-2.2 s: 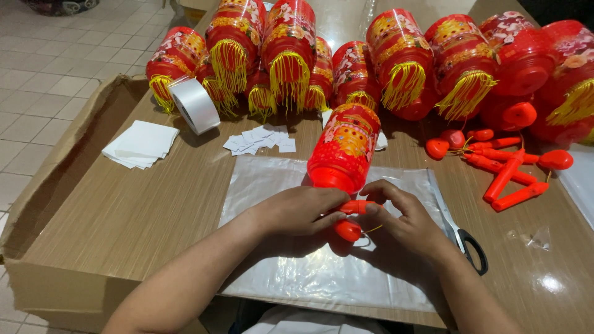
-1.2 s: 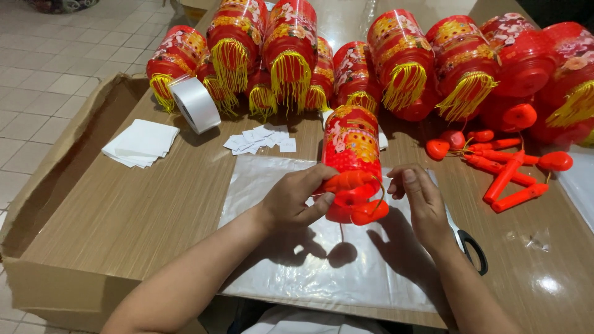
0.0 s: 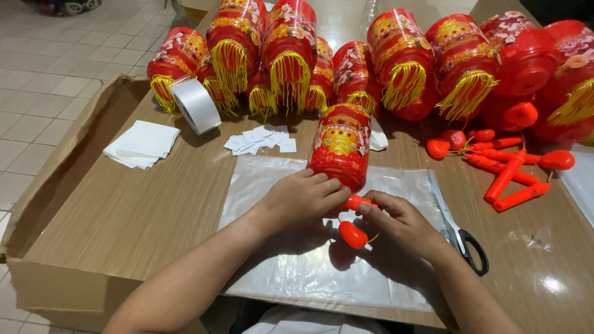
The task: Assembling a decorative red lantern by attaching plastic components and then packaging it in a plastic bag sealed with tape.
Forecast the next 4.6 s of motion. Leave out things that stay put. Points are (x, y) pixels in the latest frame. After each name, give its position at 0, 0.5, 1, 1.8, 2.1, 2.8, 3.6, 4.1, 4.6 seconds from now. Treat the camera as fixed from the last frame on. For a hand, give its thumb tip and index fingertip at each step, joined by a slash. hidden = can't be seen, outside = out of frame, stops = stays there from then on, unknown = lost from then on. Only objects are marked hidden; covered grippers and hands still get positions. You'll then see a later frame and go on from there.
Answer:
red tube handle: (351, 201) (339, 203) (347, 208) (348, 210) (341, 210) (338, 209) (340, 213) (340, 214) (328, 196)
red cap with heart charm: (355, 230) (357, 222) (359, 226) (363, 226) (365, 221) (365, 222) (364, 225) (364, 220) (371, 220)
left hand: (343, 213)/(350, 194) (343, 214)/(348, 197) (346, 217)/(350, 200) (346, 217)/(350, 202) (348, 219)/(348, 209) (346, 218)/(350, 208) (349, 223)/(351, 218) (350, 218)/(347, 230) (347, 197)/(342, 210)
right hand: (358, 207)/(353, 218) (359, 214)/(352, 199) (350, 210)/(348, 212) (352, 213)/(353, 216) (353, 224)/(355, 206) (358, 219)/(356, 202) (358, 220)/(350, 208) (357, 226)/(354, 211) (370, 218)/(370, 203)

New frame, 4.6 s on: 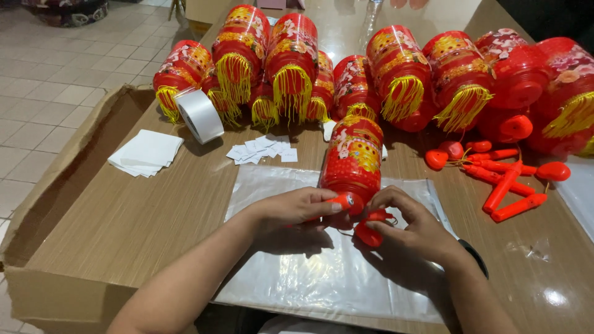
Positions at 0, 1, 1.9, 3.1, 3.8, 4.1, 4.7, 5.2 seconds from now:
red tube handle: (329, 205) (366, 225) (390, 198) (403, 184) (398, 188) (394, 189) (381, 205) (380, 221)
small blue battery: (350, 199) (367, 222) (346, 194) (291, 142) (273, 150) (273, 152) (277, 156) (277, 156)
left hand: (348, 207)/(343, 220) (363, 236)/(378, 215) (354, 202)/(358, 192) (295, 139)/(290, 140) (281, 152)/(275, 151) (282, 157)/(276, 154) (331, 192)/(340, 191) (345, 219)/(349, 228)
right hand: (370, 227)/(370, 212) (360, 237)/(349, 212) (388, 202)/(398, 187) (408, 191)/(413, 181) (400, 198)/(402, 180) (394, 200)/(399, 184) (382, 217)/(386, 195) (380, 231)/(379, 219)

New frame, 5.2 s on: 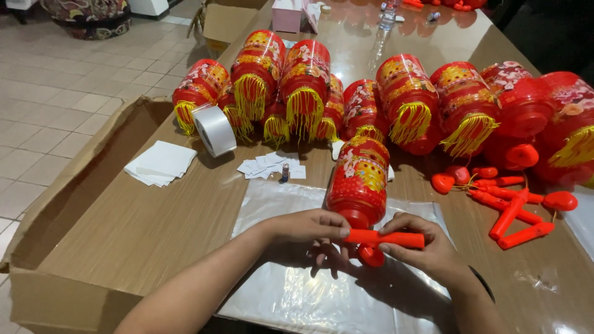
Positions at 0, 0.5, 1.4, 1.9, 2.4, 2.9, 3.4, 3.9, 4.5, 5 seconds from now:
red tube handle: (383, 238) (367, 243) (362, 240) (358, 240) (364, 242) (358, 241) (435, 207) (412, 214) (409, 211) (363, 226)
small blue battery: hidden hidden hidden hidden hidden hidden (316, 184) (275, 159) (277, 170) (280, 159)
left hand: (350, 235)/(353, 244) (338, 261)/(349, 258) (339, 262)/(347, 256) (340, 261)/(342, 254) (339, 263)/(352, 251) (337, 261)/(344, 253) (305, 175)/(308, 170) (275, 162)/(271, 155) (282, 167)/(274, 154) (358, 239)/(360, 208)
right hand: (383, 248)/(382, 236) (374, 254)/(366, 232) (367, 252)/(359, 236) (362, 250)/(354, 235) (357, 251)/(357, 235) (353, 247)/(350, 238) (455, 200)/(435, 201) (425, 204)/(410, 207) (424, 207)/(429, 202) (377, 234)/(387, 223)

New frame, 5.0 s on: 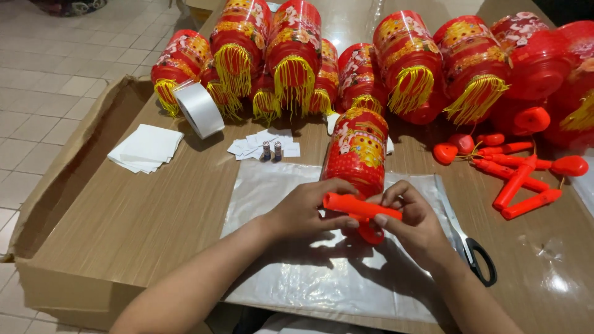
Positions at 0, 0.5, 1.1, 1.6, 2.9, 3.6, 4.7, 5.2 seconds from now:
red tube handle: (362, 208) (315, 178) (320, 182) (331, 242) (343, 183) (343, 187) (342, 193) (343, 193)
red cap with heart charm: (370, 233) (363, 227) (366, 221) (376, 239) (368, 201) (376, 204) (373, 215) (371, 213)
left hand: (357, 223)/(357, 189) (329, 186)/(326, 180) (331, 189)/(327, 183) (342, 252)/(334, 239) (337, 197)/(347, 172) (339, 201)/(354, 180) (347, 212)/(366, 191) (341, 209)/(358, 188)
right hand: (377, 216)/(387, 204) (367, 222)/(379, 200) (355, 233)/(361, 217) (399, 214)/(404, 213) (365, 200)/(362, 182) (368, 204)/(369, 185) (371, 192)/(366, 208) (361, 202)/(358, 194)

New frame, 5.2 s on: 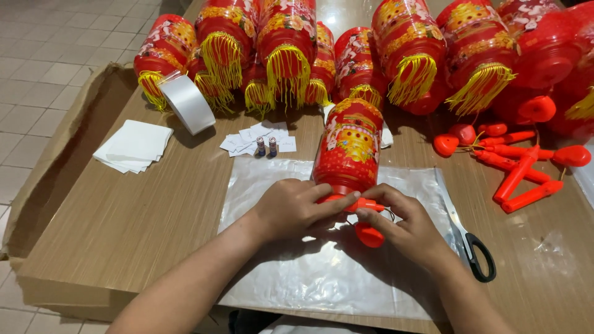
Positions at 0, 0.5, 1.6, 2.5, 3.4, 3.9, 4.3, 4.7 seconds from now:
red decorated lantern: (349, 148) (349, 148) (349, 148) (349, 148) (356, 149) (346, 158) (338, 188) (350, 259)
red tube handle: (340, 202) (343, 201) (340, 206) (346, 201) (330, 182) (300, 174) (281, 178) (259, 223)
red cap with heart charm: (369, 228) (371, 230) (373, 233) (372, 232) (364, 206) (325, 196) (297, 215) (282, 267)
black-handled scissors: (467, 236) (467, 236) (467, 236) (467, 236) (467, 236) (471, 234) (488, 226) (491, 232)
left hand: (338, 220)/(355, 198) (341, 211)/(348, 194) (349, 218)/(359, 204) (349, 225)/(358, 199) (324, 193)/(326, 166) (303, 183)/(299, 161) (287, 188)/(284, 162) (269, 234)/(261, 193)
right hand: (359, 212)/(356, 202) (362, 220)/(361, 188) (371, 199)/(369, 228) (366, 214)/(358, 197) (457, 216)/(453, 202) (474, 242)/(470, 234) (495, 233)/(498, 221) (350, 284)/(374, 196)

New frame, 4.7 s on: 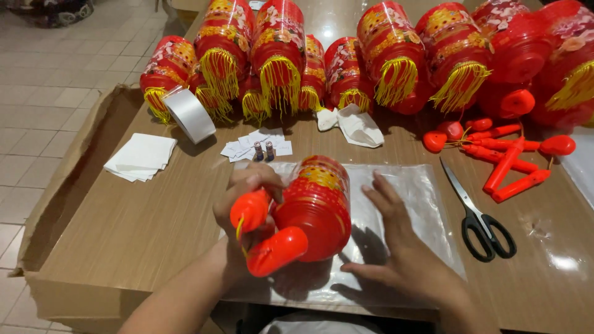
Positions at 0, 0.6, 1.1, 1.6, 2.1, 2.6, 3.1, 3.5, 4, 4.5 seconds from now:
red decorated lantern: (313, 208) (362, 212) (324, 207) (225, 189) (199, 199) (214, 203) (254, 225) (262, 228) (262, 227) (245, 223)
red tube handle: (252, 208) (299, 159) (271, 153) hidden hidden hidden hidden hidden hidden hidden
red cap with heart charm: (274, 246) (301, 192) (255, 168) (131, 158) (112, 164) (138, 164) (196, 171) (212, 173) (210, 172) (192, 167)
clear plastic bag: (341, 234) (341, 234) (341, 234) (350, 235) (347, 238) (347, 223) (344, 235) (348, 234) (382, 213) (386, 207)
left hand: (262, 218)/(253, 181) (310, 224)/(296, 152) (300, 271)/(271, 166) (220, 259)/(211, 183) (151, 232)/(177, 178) (177, 234)/(195, 188) (225, 235)/(211, 182) (232, 223)/(228, 185) (231, 228)/(227, 187) (210, 225)/(210, 183)
right hand: (345, 273)/(362, 189) (351, 272)/(380, 177) (335, 272)/(362, 175) (307, 276)/(316, 222) (370, 294)/(349, 241) (361, 236)/(357, 206) (412, 208)/(430, 184) (420, 207)/(433, 191) (475, 169)/(486, 154) (343, 286)/(335, 239)

